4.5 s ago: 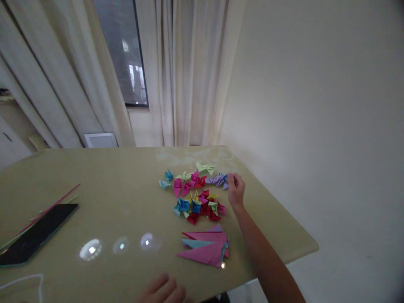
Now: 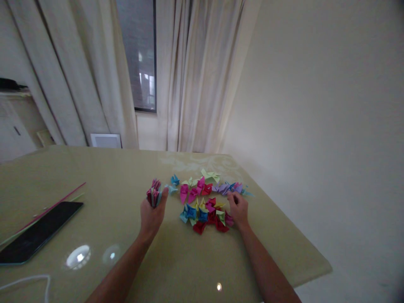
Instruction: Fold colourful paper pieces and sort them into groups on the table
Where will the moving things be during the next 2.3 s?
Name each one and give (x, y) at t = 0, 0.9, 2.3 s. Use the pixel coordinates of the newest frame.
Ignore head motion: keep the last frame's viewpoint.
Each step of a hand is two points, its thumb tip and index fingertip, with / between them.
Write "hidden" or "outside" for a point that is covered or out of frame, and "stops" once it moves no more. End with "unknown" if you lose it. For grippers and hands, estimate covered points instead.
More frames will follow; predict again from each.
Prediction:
stack of folded paper planes: (154, 194) (151, 191) (220, 266)
left hand: (166, 190)/(160, 203) (168, 191)/(160, 200) (208, 273)/(209, 257)

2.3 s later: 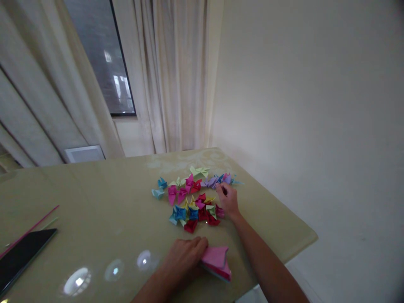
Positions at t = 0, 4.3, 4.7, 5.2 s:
stack of folded paper planes: (215, 260) (218, 257) (210, 251) (175, 189)
left hand: (204, 269)/(204, 253) (228, 274)/(227, 244) (198, 246)/(205, 246) (174, 177)/(175, 178)

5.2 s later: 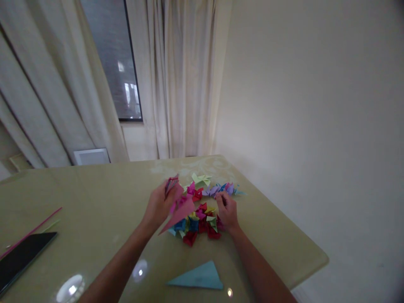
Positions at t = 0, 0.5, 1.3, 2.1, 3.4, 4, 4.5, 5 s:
stack of folded paper planes: (175, 198) (198, 165) (204, 163) (176, 175) hidden hidden hidden hidden
pile of colourful origami pieces: (197, 210) (197, 210) (197, 210) (197, 210) (197, 210) (193, 210) (191, 209) (188, 217)
light blue paper plane: (201, 277) (201, 277) (201, 277) (201, 277) (211, 209) (197, 198) (194, 201) hidden
left hand: (175, 185)/(177, 186) (201, 166)/(201, 167) (209, 164)/(207, 166) (184, 173)/(182, 173) (202, 217)/(203, 216) (163, 196)/(160, 186) (174, 206)/(172, 188) (171, 200)/(168, 188)
right hand: (217, 194)/(214, 200) (225, 187)/(222, 196) (229, 187)/(223, 194) (228, 187)/(223, 194) (237, 188)/(233, 190) (217, 178)/(221, 174) (175, 180)/(179, 183) (198, 228)/(197, 197)

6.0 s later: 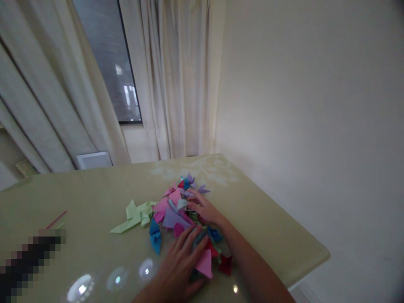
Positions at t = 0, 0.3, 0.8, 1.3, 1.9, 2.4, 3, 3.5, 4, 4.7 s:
pile of colourful origami pieces: (180, 217) (178, 206) (175, 206) (162, 219) (153, 225) (147, 212) (141, 208) (126, 215) (132, 213) (132, 214)
red paper plane: hidden hidden (191, 212) (194, 210) (164, 205) (164, 205) (164, 205) (164, 205) (164, 205) (168, 204)
left hand: (200, 275)/(207, 237) (194, 217)/(201, 202) (144, 215)/(139, 206) (168, 230)/(161, 205) (165, 224)/(161, 206) (171, 238)/(170, 211) (170, 237)/(177, 220) (183, 253)/(195, 235) (160, 228)/(164, 224) (159, 220)/(163, 214)
right hand: (187, 204)/(187, 190) (200, 194)/(198, 188) (193, 202)/(200, 182) (163, 199)/(161, 184) (215, 284)/(208, 234) (174, 201)/(177, 185) (164, 181)/(166, 181) (193, 183)/(195, 181) (175, 218)/(175, 201) (187, 211)/(184, 204)

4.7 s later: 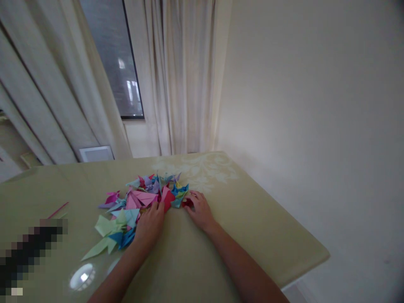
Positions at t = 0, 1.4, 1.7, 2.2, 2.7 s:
red paper plane: (168, 199) (187, 201) (188, 202) (188, 201) (195, 195)
pink paper plane: (163, 195) (182, 201) (182, 202) (181, 201) (154, 192)
left hand: (158, 214)/(162, 209) (177, 217)/(178, 216) (177, 216)/(180, 217) (174, 216)/(178, 217) (144, 206)/(148, 202)
right hand: (186, 207)/(183, 199) (186, 201)/(190, 201) (189, 200)/(189, 199) (191, 197)/(191, 202) (198, 191)/(198, 193)

